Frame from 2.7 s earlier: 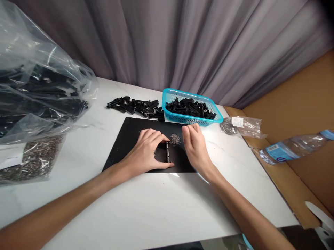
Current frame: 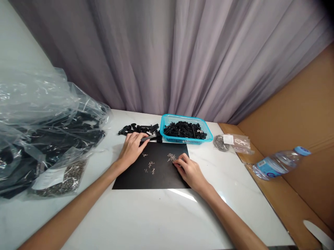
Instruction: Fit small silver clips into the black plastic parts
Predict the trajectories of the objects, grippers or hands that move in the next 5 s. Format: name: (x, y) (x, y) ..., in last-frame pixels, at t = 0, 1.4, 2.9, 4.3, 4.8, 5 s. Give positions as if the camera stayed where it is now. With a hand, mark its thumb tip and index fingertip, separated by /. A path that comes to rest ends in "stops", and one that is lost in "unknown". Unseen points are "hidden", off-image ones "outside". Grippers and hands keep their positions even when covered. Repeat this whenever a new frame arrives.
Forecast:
black plastic part: (148, 138) (156, 153) (169, 161) (166, 156) (167, 160) (168, 161)
left hand: (149, 139)/(149, 137) (162, 147)/(162, 154) (172, 171)/(171, 151) (168, 166)/(168, 148) (169, 170)/(169, 151) (170, 172)/(170, 152)
right hand: (177, 162)/(174, 163) (176, 161)/(173, 162) (176, 164)/(176, 164) (170, 171)/(167, 163) (179, 161)/(178, 159) (178, 162)/(177, 164)

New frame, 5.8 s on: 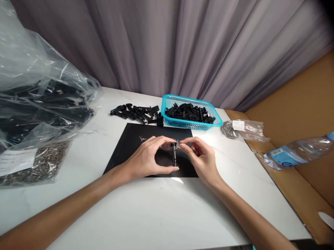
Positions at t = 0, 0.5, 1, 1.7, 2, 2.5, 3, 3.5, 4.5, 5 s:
black plastic part: (174, 155) (175, 157) (175, 156) (174, 156) (174, 157) (172, 161) (173, 159) (173, 159) (169, 149) (157, 132)
left hand: (177, 169)/(176, 145) (178, 170)/(176, 146) (177, 170)/(174, 147) (176, 168)/(175, 146) (175, 169)/(175, 149) (173, 171)/(173, 154) (175, 172)/(175, 150) (176, 171)/(175, 151) (172, 162)/(171, 141) (162, 140)/(155, 125)
right hand: (182, 145)/(182, 146) (181, 145)/(179, 147) (179, 147)/(176, 148) (180, 143)/(179, 145) (176, 145)/(178, 146) (173, 149)/(176, 151) (192, 137)/(183, 142) (184, 142)/(182, 147) (192, 138)/(183, 148) (156, 170)/(151, 156)

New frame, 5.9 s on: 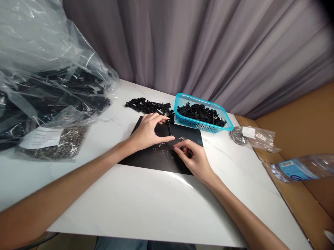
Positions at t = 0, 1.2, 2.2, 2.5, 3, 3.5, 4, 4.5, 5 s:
black plastic part: (170, 128) (178, 142) (179, 144) (179, 144) (180, 144) (179, 145) stops
left hand: (174, 138)/(169, 121) (180, 154)/(182, 133) (180, 156)/(183, 135) (179, 155)/(184, 135) (178, 151)/(185, 134) (178, 151)/(186, 136) (177, 153)/(186, 139) (179, 151)/(188, 140) (179, 155)/(181, 139)
right hand: (177, 149)/(175, 149) (185, 147)/(183, 148) (187, 148)/(185, 149) (186, 150)/(183, 150) (184, 150)/(183, 153) (181, 152)/(181, 153) (182, 157)/(179, 160) (181, 156)/(182, 157) (189, 146)/(186, 149)

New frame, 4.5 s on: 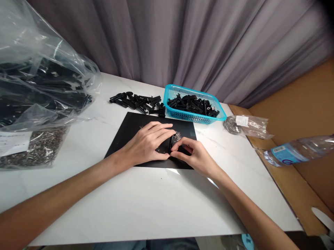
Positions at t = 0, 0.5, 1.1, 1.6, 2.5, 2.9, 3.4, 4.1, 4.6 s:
black plastic part: (171, 144) (169, 143) (169, 143) (169, 142) (169, 143) (171, 141) (187, 98) hidden hidden
left hand: (170, 148)/(178, 135) (170, 151)/(172, 135) (171, 153)/(170, 135) (172, 153)/(169, 136) (172, 153)/(169, 137) (169, 148)/(173, 133) (152, 123)/(154, 114) (147, 122)/(151, 117) (148, 120)/(151, 113)
right hand: (171, 152)/(173, 153) (179, 141)/(177, 144) (179, 144)/(178, 151) (180, 142)/(178, 148) (184, 138)/(180, 148) (168, 145)/(170, 139) (185, 97)/(186, 92) (162, 160)/(158, 156) (173, 147)/(170, 150)

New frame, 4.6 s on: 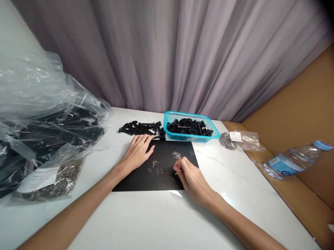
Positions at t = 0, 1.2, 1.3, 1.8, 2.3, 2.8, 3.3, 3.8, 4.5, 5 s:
black plastic part: (156, 138) (154, 138) (156, 140) (168, 151) (172, 158) (173, 162) (174, 163) (174, 161) (175, 163) (177, 167)
left hand: (154, 144)/(157, 137) (159, 142)/(157, 140) (161, 144)/(159, 133) (174, 162)/(172, 142) (173, 169)/(175, 148) (174, 173)/(179, 153) (173, 171)/(180, 152) (172, 170)/(180, 151) (173, 170)/(181, 153) (176, 174)/(185, 157)
right hand: (178, 168)/(176, 171) (176, 168)/(172, 170) (178, 167)/(173, 169) (181, 162)/(182, 162) (180, 164)/(178, 165) (177, 170)/(176, 171) (177, 170)/(177, 171) (176, 172)/(176, 173) (179, 174)/(175, 176) (177, 180)/(179, 180)

